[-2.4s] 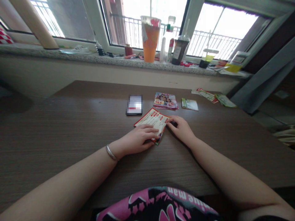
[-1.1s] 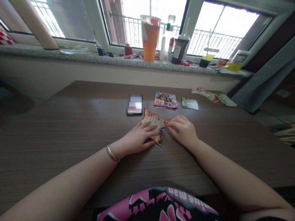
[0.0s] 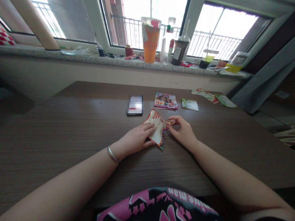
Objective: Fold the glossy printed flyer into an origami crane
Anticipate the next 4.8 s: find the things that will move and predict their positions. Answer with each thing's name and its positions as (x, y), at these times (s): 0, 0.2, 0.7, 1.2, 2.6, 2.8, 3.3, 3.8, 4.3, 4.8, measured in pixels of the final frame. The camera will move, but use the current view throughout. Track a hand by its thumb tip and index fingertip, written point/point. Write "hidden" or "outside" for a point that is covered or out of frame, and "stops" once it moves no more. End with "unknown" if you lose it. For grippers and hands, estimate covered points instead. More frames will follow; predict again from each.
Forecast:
left hand: (155, 143)/(158, 129) (155, 144)/(157, 122) (155, 149)/(157, 117) (157, 150)/(158, 118) (152, 133)/(158, 116) (154, 135)/(158, 121) (153, 133)/(157, 120) (156, 131)/(156, 126) (157, 132)/(158, 129) (157, 131)/(159, 127)
right hand: (168, 126)/(168, 120) (167, 127)/(168, 122) (165, 127)/(169, 121) (164, 129)/(165, 124) (165, 129)/(164, 130) (165, 128)/(164, 128) (164, 129)/(163, 129) (161, 132)/(160, 129) (163, 130)/(160, 129) (164, 130)/(162, 130)

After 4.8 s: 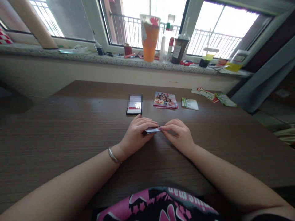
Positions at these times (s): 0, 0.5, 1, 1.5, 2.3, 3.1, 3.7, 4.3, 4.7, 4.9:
glossy printed flyer with red border: (154, 130) (156, 124) (156, 125) (157, 125) (157, 125) (157, 125) stops
left hand: (156, 131)/(158, 128) (155, 130)/(156, 126) (155, 131)/(158, 128) (155, 131)/(158, 129) (155, 132)/(159, 130) (156, 133)/(157, 132) (157, 133)/(157, 132) (155, 133)/(156, 134) stops
right hand: (163, 130)/(161, 130) (165, 129)/(163, 129) (165, 130)/(164, 130) (166, 130)/(165, 130) (166, 131)/(165, 132) (165, 132)/(164, 134) (162, 133)/(164, 134) (163, 133)/(163, 134) (163, 134)/(161, 135) (162, 134)/(160, 136)

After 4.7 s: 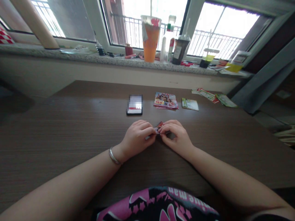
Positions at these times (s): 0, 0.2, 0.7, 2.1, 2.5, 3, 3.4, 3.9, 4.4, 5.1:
left hand: (154, 134)/(155, 135) (154, 135)/(156, 135) (155, 135)/(154, 138) (154, 134)/(154, 137) (154, 134)/(154, 136) (154, 133)/(155, 135) (156, 134)/(157, 136) (153, 134)/(153, 137) (147, 128)/(147, 131) (148, 127)/(150, 124)
right hand: (163, 134)/(162, 135) (162, 135)/(161, 137) (161, 135)/(160, 136) (165, 132)/(163, 130) (166, 131)/(164, 132) (165, 133)/(163, 135) (162, 135)/(159, 137) (164, 134)/(162, 135) (167, 131)/(165, 132) (166, 129)/(165, 131)

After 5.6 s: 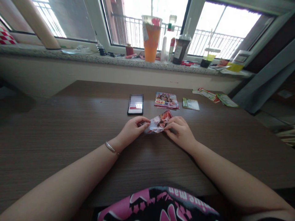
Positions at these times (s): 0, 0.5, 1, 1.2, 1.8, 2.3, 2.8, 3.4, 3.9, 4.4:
left hand: (150, 124)/(150, 124) (148, 122)/(147, 120) (154, 131)/(154, 132) (154, 132)/(155, 134) (153, 132)/(154, 132) (153, 135)/(156, 134) (154, 142)/(159, 141) (156, 145)/(165, 143) (154, 147)/(164, 143) (153, 149)/(164, 143)
right hand: (166, 129)/(165, 131) (166, 128)/(165, 130) (166, 129)/(164, 129) (165, 131)/(164, 132) (164, 134)/(163, 135) (166, 132)/(164, 131) (166, 128)/(164, 129) (167, 125)/(166, 123) (168, 123)/(165, 120) (172, 124)/(166, 122)

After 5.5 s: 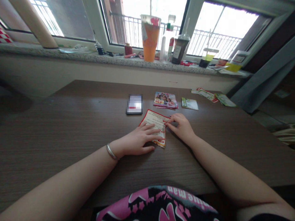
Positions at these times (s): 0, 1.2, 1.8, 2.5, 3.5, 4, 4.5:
left hand: (153, 149)/(164, 140) (156, 144)/(162, 132) (155, 143)/(155, 120) (154, 135)/(159, 116) (154, 129)/(155, 124) (156, 131)/(157, 126) (157, 131)/(159, 124)
right hand: (166, 124)/(168, 125) (166, 127)/(168, 127) (166, 128)/(169, 124) (164, 130)/(166, 126) (166, 133)/(163, 126) (162, 130)/(161, 129) (165, 128)/(163, 129)

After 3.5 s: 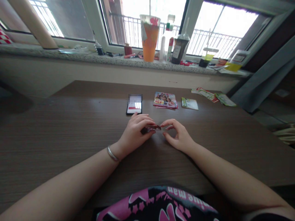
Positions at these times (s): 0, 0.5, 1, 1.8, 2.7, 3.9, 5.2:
glossy printed flyer with red border: (153, 128) (155, 130) (157, 128) (156, 123) (159, 125) (159, 129) (158, 131)
left hand: (153, 131)/(154, 125) (156, 132)/(156, 128) (156, 132)/(158, 126) (155, 131)/(156, 130) (156, 132)/(156, 132) (155, 134)/(157, 135) (155, 134)/(155, 136)
right hand: (165, 134)/(162, 128) (161, 132)/(161, 131) (165, 129)/(163, 130) (165, 130)/(162, 128) (162, 132)/(160, 132) (163, 134)/(161, 136) (165, 133)/(163, 134)

